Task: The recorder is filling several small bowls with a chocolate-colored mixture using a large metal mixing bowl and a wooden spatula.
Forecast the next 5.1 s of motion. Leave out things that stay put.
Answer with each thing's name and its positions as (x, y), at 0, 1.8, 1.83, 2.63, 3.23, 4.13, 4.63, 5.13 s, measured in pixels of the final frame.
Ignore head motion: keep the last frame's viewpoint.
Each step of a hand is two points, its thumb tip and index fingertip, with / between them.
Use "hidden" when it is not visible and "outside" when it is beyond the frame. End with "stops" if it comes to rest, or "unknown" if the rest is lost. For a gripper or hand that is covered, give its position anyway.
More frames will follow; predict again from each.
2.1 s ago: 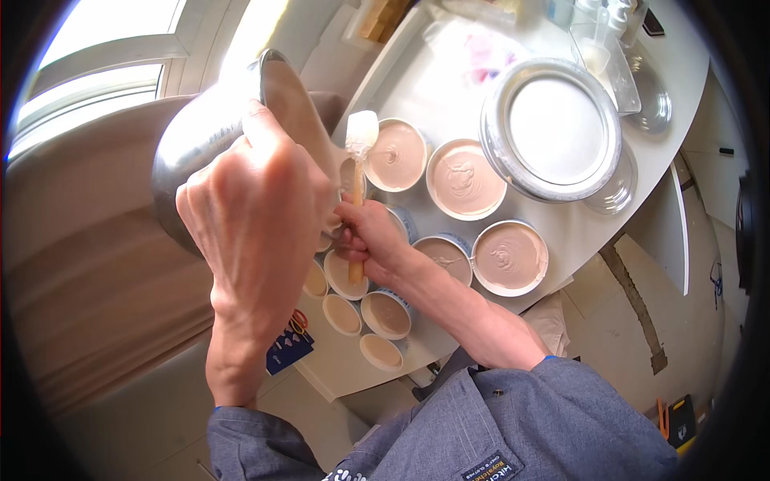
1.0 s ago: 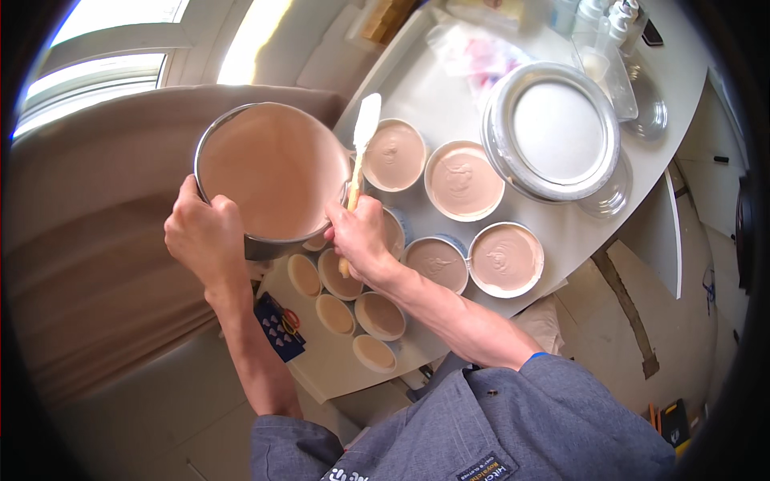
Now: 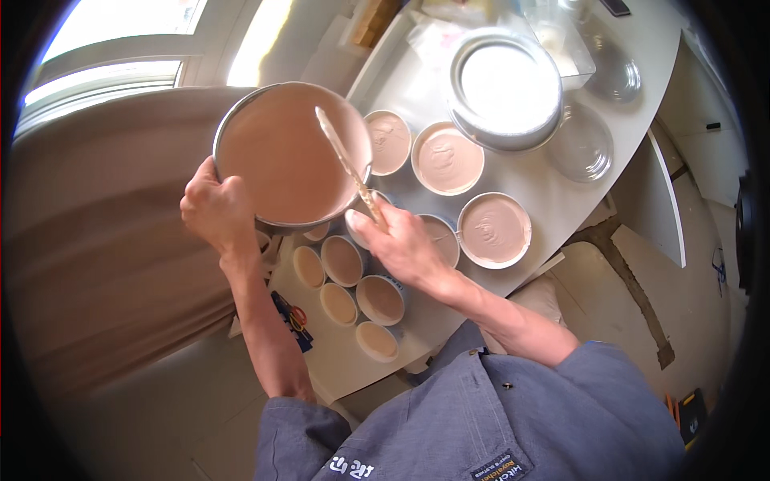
large metal mixing bowl: (292, 156) (387, 161) (389, 161) (397, 164) (389, 168) (363, 187) (328, 227) (319, 301)
spatula with wooden handle: (349, 165) (443, 176) (439, 178) (430, 183) (431, 168) (416, 181) (373, 189) (339, 231)
left hand: (222, 181)/(225, 161) (325, 123)/(330, 113) (328, 122)/(333, 113) (363, 103)/(358, 101) (365, 100)/(361, 96) (295, 150)/(295, 143) (261, 206)/(262, 181) (266, 282)/(257, 259)
right hand: (358, 215)/(370, 224) (473, 229)/(474, 208) (471, 230)/(471, 206) (466, 229)/(459, 203) (477, 228)/(473, 197) (451, 219)/(449, 209) (419, 227)/(433, 214) (429, 260)/(396, 234)

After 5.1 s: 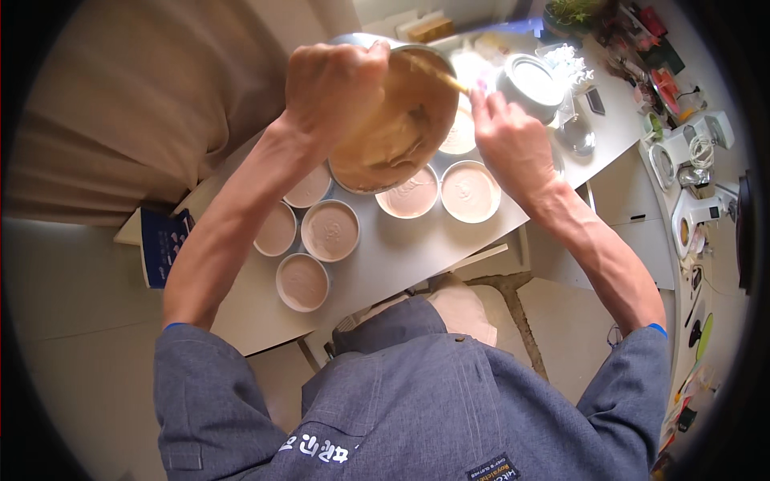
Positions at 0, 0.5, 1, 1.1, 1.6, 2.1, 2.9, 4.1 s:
large metal mixing bowl: (385, 117) (364, 134) (367, 140) (367, 141) (380, 139) (380, 132) (379, 130) (469, 128)
spatula with wooden handle: (443, 77) (451, 143) (434, 161) (449, 134) (431, 127) (435, 172) (438, 150) (521, 167)
left hand: (357, 70)/(381, 46) (366, 101)/(373, 84) (375, 110)/(380, 94) (374, 108)/(380, 90) (386, 108)/(394, 94) (390, 100)/(389, 95) (378, 94)/(380, 80) (467, 80)/(480, 71)
right hand: (492, 123)/(487, 93) (494, 187)/(490, 177) (482, 175)/(472, 167) (490, 173)/(483, 163) (456, 147)/(457, 146) (490, 175)/(482, 164) (490, 174)/(483, 163) (555, 189)/(550, 183)

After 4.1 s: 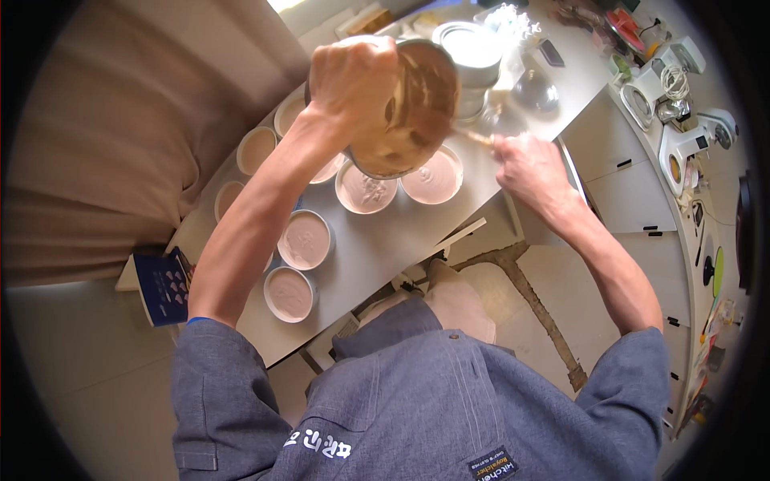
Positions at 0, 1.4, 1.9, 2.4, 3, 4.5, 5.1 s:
large metal mixing bowl: (393, 108) (371, 174) (242, 306) (240, 354) (220, 355) (231, 366) (232, 363)
spatula with wooden handle: (467, 133) (402, 132) (259, 259) (206, 338) (218, 315) (242, 338) (255, 368)
left hand: (378, 62)/(391, 49) (310, 141)/(327, 110) (195, 318)/(187, 289) (210, 365)/(207, 352) (207, 360)/(205, 354) (242, 387)/(221, 381) (240, 388)/(220, 381)
right hand: (508, 148)/(503, 142) (433, 163)/(430, 153) (311, 238)/(276, 235) (222, 318)/(207, 319) (221, 306)/(218, 302) (254, 344)/(258, 339) (264, 363)/(267, 360)

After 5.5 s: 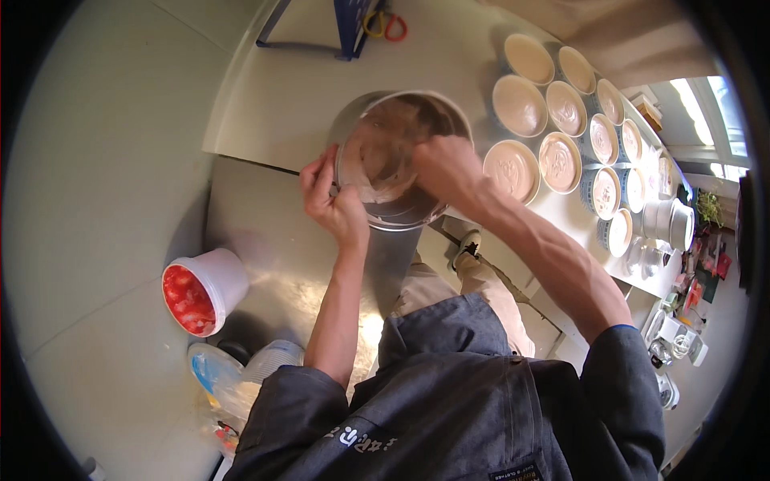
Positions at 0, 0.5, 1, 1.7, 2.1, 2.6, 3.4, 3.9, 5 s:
large metal mixing bowl: (399, 159) (395, 155) (386, 157) (376, 156) (403, 172) (406, 169) (400, 163) (407, 163) (416, 150)
spatula with wooden handle: (398, 153) (385, 186) (399, 143) (376, 161) (408, 167) (393, 197) (410, 190) (421, 161) (467, 209)
left hand: (344, 185)/(331, 147) (336, 181)/(325, 141) (328, 182)/(320, 146) (318, 177)/(317, 140) (341, 183)/(339, 142) (345, 188)/(339, 148) (344, 188)/(335, 146) (350, 188)/(344, 151) (360, 168)/(355, 132)
right hand: (427, 180)/(431, 183) (422, 197)/(422, 198) (429, 163)/(429, 164) (414, 186)/(409, 182) (434, 181)/(437, 181) (421, 214)/(425, 219) (435, 205)/(438, 202) (446, 190)/(442, 186) (518, 212)/(509, 212)

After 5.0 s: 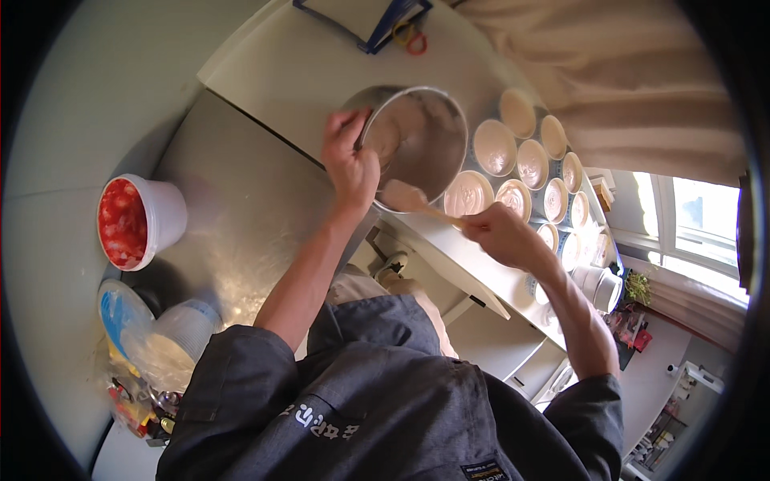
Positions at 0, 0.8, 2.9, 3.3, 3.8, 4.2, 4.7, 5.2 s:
large metal mixing bowl: (409, 147) (409, 144) (400, 145) (407, 158) (413, 166) stops
spatula with wooden handle: (433, 213) (504, 136) (502, 137) (440, 203) (406, 222) (390, 212) (431, 161) (393, 177)
left hand: (355, 142)/(366, 109) (358, 122)/(372, 97) (327, 130)/(307, 100) (369, 121)/(391, 103) (364, 157)/(386, 124) (360, 161)/(379, 123) (359, 154)/(377, 117) (359, 150)/(376, 115)
right hand: (479, 228)/(469, 226) (508, 155)/(506, 147) (543, 176)/(535, 151) (484, 202)/(481, 209) (448, 243)/(432, 247) (415, 236)/(417, 232) (426, 195)/(424, 195) (403, 203)/(403, 203)

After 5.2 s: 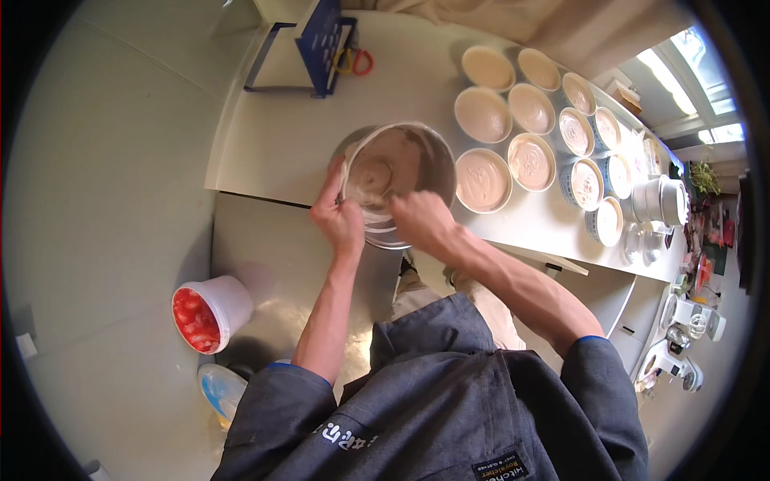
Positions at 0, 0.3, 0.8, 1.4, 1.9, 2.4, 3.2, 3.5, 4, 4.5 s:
large metal mixing bowl: (395, 182) (395, 182) (396, 182) (400, 184) (399, 185) (400, 184) (389, 184) (383, 180) (370, 179) (381, 185)
spatula with wooden handle: (390, 197) (387, 198) (421, 166) (408, 179) (387, 206) (405, 183) (395, 208) (398, 183) (358, 190) (371, 212)
left hand: (342, 194)/(337, 159) (339, 192)/(337, 156) (340, 190)/(341, 153) (349, 186)/(352, 156) (348, 187)/(347, 156) (345, 187)/(348, 154) (339, 186)/(339, 153) (329, 196)/(326, 153) (313, 193)/(308, 153) (326, 186)/(332, 143)
right hand: (409, 216)/(411, 216) (412, 216)/(413, 216) (429, 194)/(430, 184) (421, 209)/(422, 202) (411, 226)/(413, 226) (422, 192)/(424, 187) (428, 232)/(429, 231) (411, 210)/(412, 213) (391, 203)/(390, 203) (407, 215)/(406, 216)

